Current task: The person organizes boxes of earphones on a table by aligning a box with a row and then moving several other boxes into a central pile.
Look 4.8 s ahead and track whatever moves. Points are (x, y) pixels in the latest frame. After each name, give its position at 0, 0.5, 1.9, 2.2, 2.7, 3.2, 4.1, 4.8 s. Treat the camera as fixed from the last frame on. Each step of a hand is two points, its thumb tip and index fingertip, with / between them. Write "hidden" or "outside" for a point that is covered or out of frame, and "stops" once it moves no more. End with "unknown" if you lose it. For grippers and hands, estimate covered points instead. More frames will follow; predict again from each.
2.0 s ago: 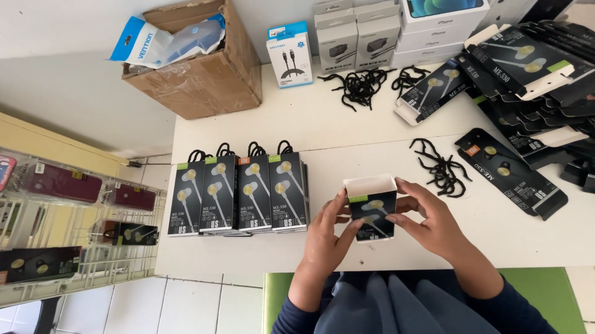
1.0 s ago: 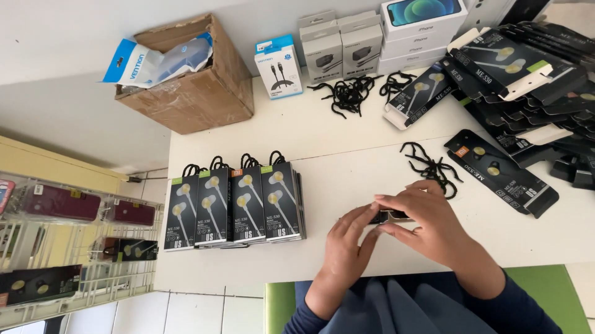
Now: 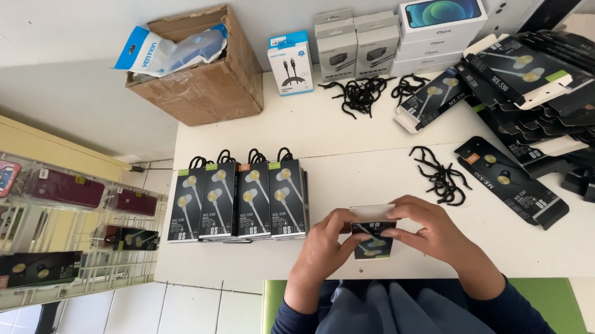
black earphone box with green label: (373, 234) (370, 225) (364, 205) (367, 202) (386, 195) (389, 192) (385, 218) (380, 218)
short black cord handle: hidden hidden hidden hidden hidden hidden (403, 208) (392, 214)
left hand: (366, 236)/(355, 221) (361, 232)/(344, 213) (394, 238)/(388, 213) (397, 237)/(385, 210) (427, 209)/(429, 189) (423, 205)/(432, 187) (396, 239)/(387, 205) (379, 240)/(386, 206)
right hand: (387, 234)/(387, 218) (389, 221)/(382, 210) (382, 240)/(382, 236) (384, 240)/(379, 233) (435, 198)/(433, 192) (440, 194)/(437, 191) (410, 208)/(400, 206) (405, 211)/(397, 209)

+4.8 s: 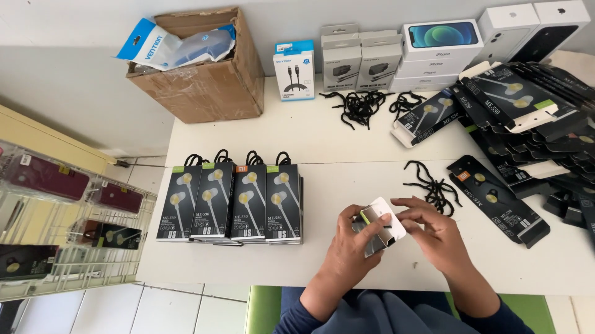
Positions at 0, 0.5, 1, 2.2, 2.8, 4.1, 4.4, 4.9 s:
black earphone box with green label: (378, 228) (376, 233) (377, 242) (380, 242) (369, 233) (370, 246) (362, 237) (362, 245)
short black cord handle: (390, 225) (389, 229) (386, 230) (397, 216) (383, 215) (377, 221) (364, 206) (364, 205)
left hand: (375, 250)/(386, 216) (383, 233)/(381, 228) (373, 239)/(374, 236) (400, 259)/(374, 218) (391, 252)/(360, 217) (385, 266)/(351, 222) (378, 249)/(340, 210) (374, 244)/(341, 227)
right hand: (404, 222)/(395, 220) (395, 233)/(388, 226) (398, 219)/(398, 233) (386, 220)/(391, 212) (396, 212)/(373, 207) (380, 210)/(384, 219) (380, 235)/(373, 222) (381, 236)/(373, 226)

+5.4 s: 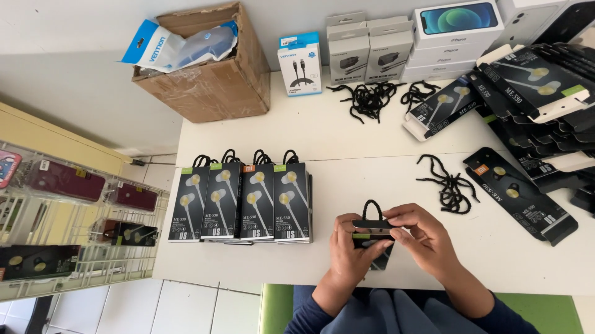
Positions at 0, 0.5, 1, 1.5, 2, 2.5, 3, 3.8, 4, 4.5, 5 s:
black earphone box with green label: (374, 241) (375, 240) (375, 244) (374, 249) (375, 255) (372, 233) stops
short black cord handle: (372, 204) (375, 205) (375, 211) (380, 226) (377, 235) (365, 187) (364, 183) (363, 184) (362, 185) (363, 184) (367, 184)
left hand: (388, 244)/(362, 228) (355, 238)/(351, 236) (368, 240)/(360, 229) (375, 253)/(365, 243) (365, 247)/(362, 239) (392, 245)/(369, 207) (397, 236)/(383, 204) (396, 236)/(382, 203) (394, 238)/(381, 206) (394, 233)/(377, 205) (392, 232)/(378, 203)
right hand: (396, 232)/(391, 224) (395, 235)/(393, 224) (396, 240)/(391, 231) (395, 244)/(392, 243) (391, 249)/(392, 242) (392, 208)/(390, 194) (363, 185)/(363, 183) (361, 183)/(367, 180) (362, 180)/(368, 182) (368, 187)/(368, 182) (367, 179)/(369, 175)

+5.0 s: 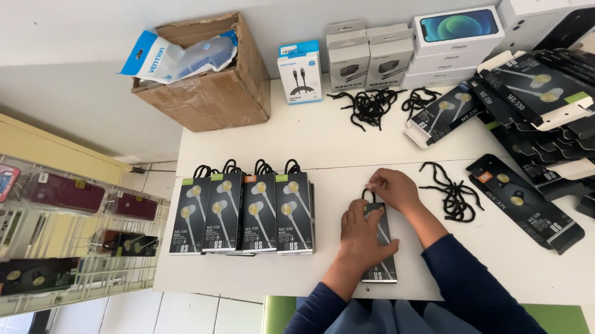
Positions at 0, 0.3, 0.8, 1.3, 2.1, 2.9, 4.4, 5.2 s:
left hand: (396, 242)/(380, 212) (378, 237)/(363, 206) (382, 261)/(355, 220) (392, 292)/(364, 234) (391, 294)/(363, 233) (394, 288)/(367, 235) (401, 279)/(365, 227) (398, 275)/(363, 228)
right hand: (369, 188)/(370, 183) (384, 214)/(384, 202) (374, 234)/(385, 204) (371, 213)/(382, 207) (376, 208)/(380, 195) (386, 207)/(389, 198) (376, 251)/(388, 196) (383, 193)/(388, 192)

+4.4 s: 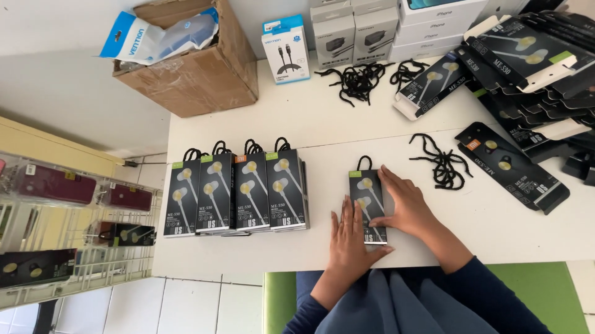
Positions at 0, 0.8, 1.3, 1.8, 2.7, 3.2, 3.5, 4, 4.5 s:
black earphone box with green label: (368, 207) (365, 208) (362, 213) (358, 211) (372, 212) (358, 208) (312, 209) (237, 202) (247, 192)
short black cord handle: (364, 161) (363, 161) (361, 162) (366, 163) (372, 165) (381, 153) (329, 140) (240, 144) (248, 144)
left hand: (394, 249)/(357, 201) (391, 246)/(355, 202) (370, 247)/(355, 213) (358, 247)/(349, 218) (392, 249)/(371, 212) (322, 247)/(354, 220) (317, 279)/(277, 238) (260, 241)/(241, 229) (260, 230)/(249, 225)
right hand: (370, 225)/(379, 170) (374, 167)/(380, 166) (362, 207)/(369, 178) (359, 164)/(364, 163) (383, 179)/(389, 180) (387, 183)/(384, 172) (342, 171)/(345, 154) (251, 166)/(256, 155) (256, 166)/(258, 155)

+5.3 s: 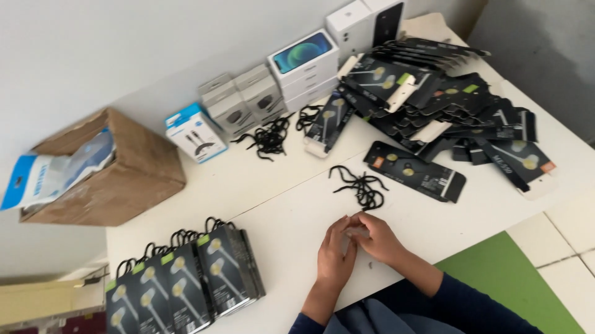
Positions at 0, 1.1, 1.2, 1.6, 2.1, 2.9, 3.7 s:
flat black earphone box with orange label: (414, 172) (390, 181) (373, 194) (317, 230) (313, 235) (310, 233) (309, 230)
left hand: (351, 239)/(348, 219) (406, 213)/(383, 191) (377, 217)/(360, 202) (318, 252)/(295, 234) (311, 260)/(294, 245) (312, 264)/(293, 245) (332, 263)/(295, 242)
right hand: (352, 232)/(345, 226) (416, 205)/(422, 198) (398, 219)/(405, 210) (337, 252)/(331, 238) (308, 241)/(295, 237) (296, 225)/(287, 212) (307, 213)/(315, 199)

